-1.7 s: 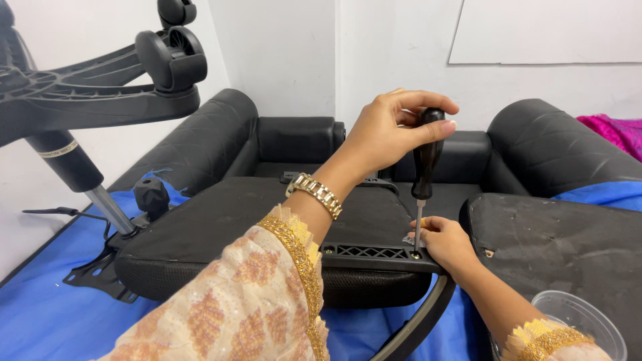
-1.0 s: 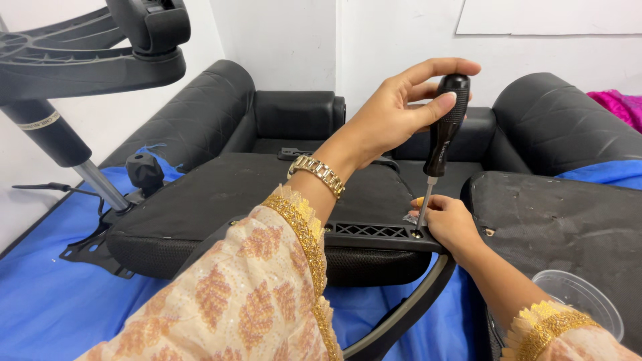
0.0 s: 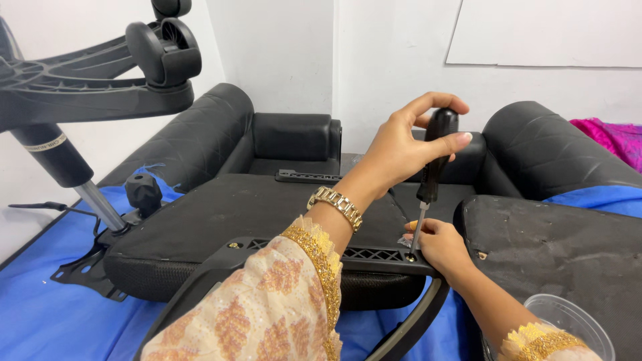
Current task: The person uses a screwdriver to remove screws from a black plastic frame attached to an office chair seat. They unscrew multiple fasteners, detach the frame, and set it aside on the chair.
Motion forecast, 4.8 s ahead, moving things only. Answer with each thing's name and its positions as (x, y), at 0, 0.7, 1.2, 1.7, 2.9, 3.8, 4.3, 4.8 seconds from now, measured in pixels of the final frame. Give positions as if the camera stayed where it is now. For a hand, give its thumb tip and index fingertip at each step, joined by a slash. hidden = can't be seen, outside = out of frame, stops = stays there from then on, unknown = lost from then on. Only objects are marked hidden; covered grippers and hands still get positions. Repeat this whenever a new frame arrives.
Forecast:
black-handled screwdriver: (432, 174) (427, 169) (416, 174) (429, 172) (429, 173) (424, 175) (413, 178) (421, 172)
left hand: (471, 143)/(466, 111) (459, 138)/(454, 116) (447, 127)/(434, 117) (457, 129)/(475, 108) (452, 126)/(464, 105) (457, 127)/(443, 109) (450, 125)/(427, 113) (437, 122)/(443, 110)

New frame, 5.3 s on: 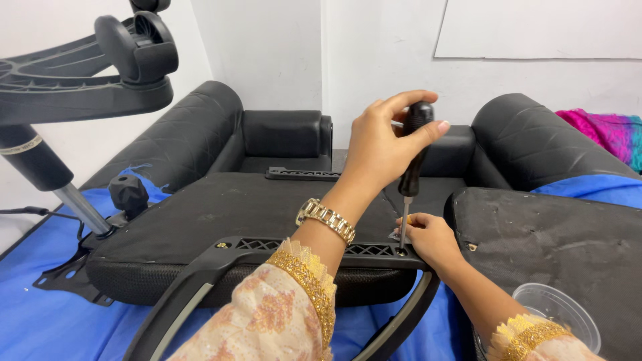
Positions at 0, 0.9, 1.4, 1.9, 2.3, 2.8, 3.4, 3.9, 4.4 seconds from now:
black-handled screwdriver: (411, 170) (398, 173) (389, 182) (439, 179) (418, 173) (409, 180) (284, 197) (217, 201) (248, 179)
left hand: (444, 126)/(427, 101) (422, 91)/(417, 129) (388, 101)/(393, 123) (477, 105)/(465, 134) (440, 105)/(432, 135) (413, 94)/(413, 124) (212, 139)/(241, 152) (137, 184)/(180, 186) (208, 130)/(249, 149)
right hand: (402, 225)/(398, 224) (408, 226)/(403, 224) (406, 227)/(403, 225) (403, 228)/(402, 224) (407, 227)/(403, 225) (403, 229)/(400, 225) (396, 230)/(384, 217) (284, 192)/(291, 184) (239, 171)/(261, 147)

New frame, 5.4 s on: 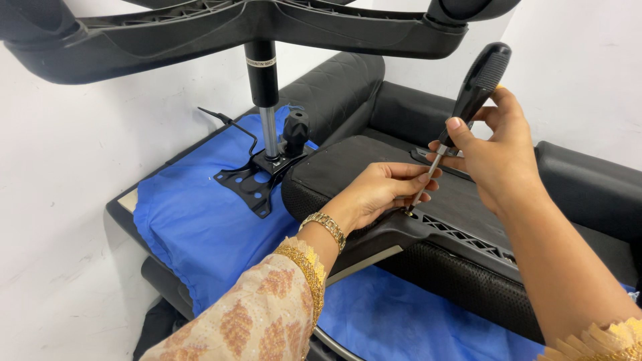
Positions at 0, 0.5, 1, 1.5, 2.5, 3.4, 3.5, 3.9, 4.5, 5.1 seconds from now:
black-handled screwdriver: (461, 118) (447, 119) (455, 124) (458, 125) (451, 123) (458, 125) (459, 128) (463, 124) (461, 123) (457, 118)
left hand: (427, 179)/(436, 178) (425, 178)/(436, 179) (427, 187)/(434, 190) (429, 184)/(432, 194) (428, 179)/(435, 187) (449, 148)/(457, 143) (451, 149)/(456, 146) (456, 146)/(453, 141) (460, 144)/(454, 151) (464, 143)/(458, 153)
right hand: (453, 121)/(480, 88) (449, 118)/(453, 90) (440, 125)/(496, 74) (435, 121)/(484, 82) (433, 125)/(445, 106) (450, 122)/(480, 89) (461, 112)/(491, 79) (460, 106)/(514, 67) (457, 104)/(515, 44) (448, 105)/(513, 49)

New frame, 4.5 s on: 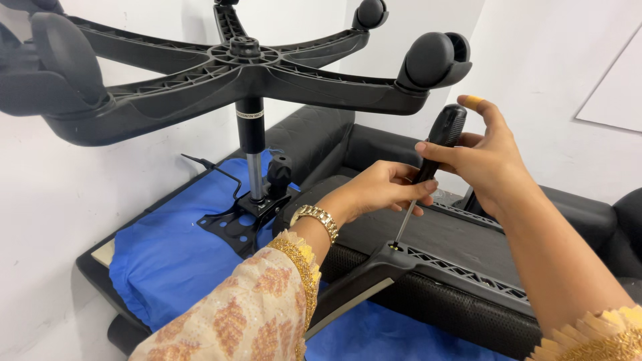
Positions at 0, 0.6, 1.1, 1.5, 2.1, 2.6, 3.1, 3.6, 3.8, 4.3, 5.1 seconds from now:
black-handled screwdriver: (430, 164) (426, 160) (418, 160) (415, 160) (413, 159) (417, 167) (415, 165) (410, 160) (406, 158) (411, 164) (414, 169)
left hand: (431, 183)/(427, 187) (435, 182)/(430, 190) (429, 179)/(430, 185) (424, 183)/(426, 187) (415, 184)/(427, 187) (417, 187)/(428, 201) (414, 197)/(420, 201) (414, 184)/(414, 188) (408, 185)/(408, 193) (402, 184)/(409, 199) (408, 193)/(419, 186)
right hand: (426, 151)/(466, 102) (419, 151)/(465, 105) (414, 165)/(457, 107) (414, 165)/(446, 112) (409, 168)/(440, 119) (416, 173)/(460, 121) (414, 171)/(456, 112) (409, 168)/(443, 113) (404, 173)/(432, 115) (396, 169)/(436, 117) (403, 170)/(435, 128)

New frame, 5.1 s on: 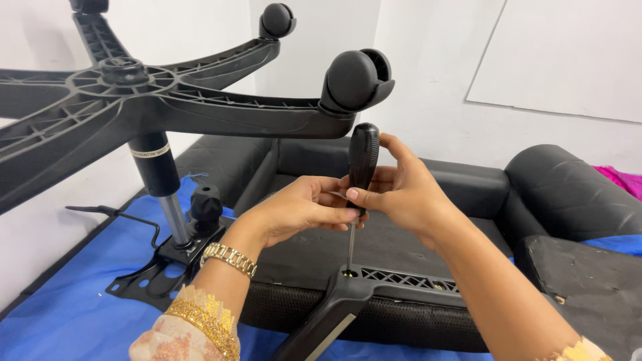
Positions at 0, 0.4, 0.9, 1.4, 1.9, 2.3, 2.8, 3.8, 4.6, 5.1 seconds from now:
left hand: (357, 214)/(365, 201) (358, 214)/(364, 207) (360, 214)/(363, 206) (358, 213)/(359, 211) (369, 203)/(370, 201) (364, 201)/(358, 188) (361, 205)/(365, 206) (357, 214)/(363, 212) (358, 215)/(366, 215) (359, 219)/(363, 218)
right hand: (347, 191)/(370, 138) (354, 193)/(366, 135) (355, 188)/(382, 124) (345, 192)/(379, 126) (354, 189)/(386, 122) (360, 185)/(387, 122) (352, 194)/(377, 142) (361, 207)/(371, 126) (361, 197)/(381, 136) (359, 193)/(371, 128)

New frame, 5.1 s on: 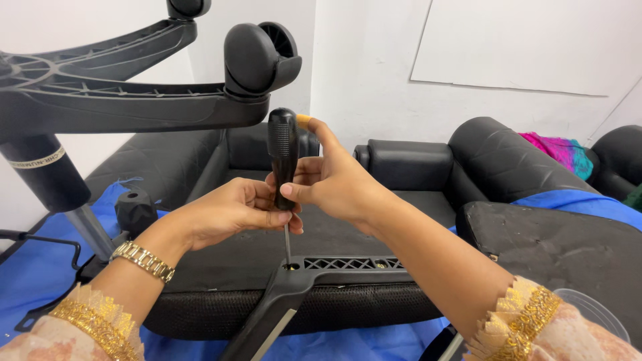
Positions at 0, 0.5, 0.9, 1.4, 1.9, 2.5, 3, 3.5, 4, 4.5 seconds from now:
left hand: (290, 216)/(298, 213) (283, 200)/(294, 206) (281, 198)/(296, 204) (287, 200)/(294, 201) (289, 212)/(296, 205) (285, 211)/(295, 208) (287, 209)/(292, 212) (295, 222)/(302, 230) stops
right hand: (281, 190)/(294, 117) (271, 181)/(294, 102) (267, 191)/(298, 113) (269, 184)/(288, 105) (274, 183)/(298, 109) (274, 182)/(291, 107) (268, 183)/(295, 115) (280, 179)/(304, 112) (282, 188)/(296, 112) (278, 189)/(314, 110)

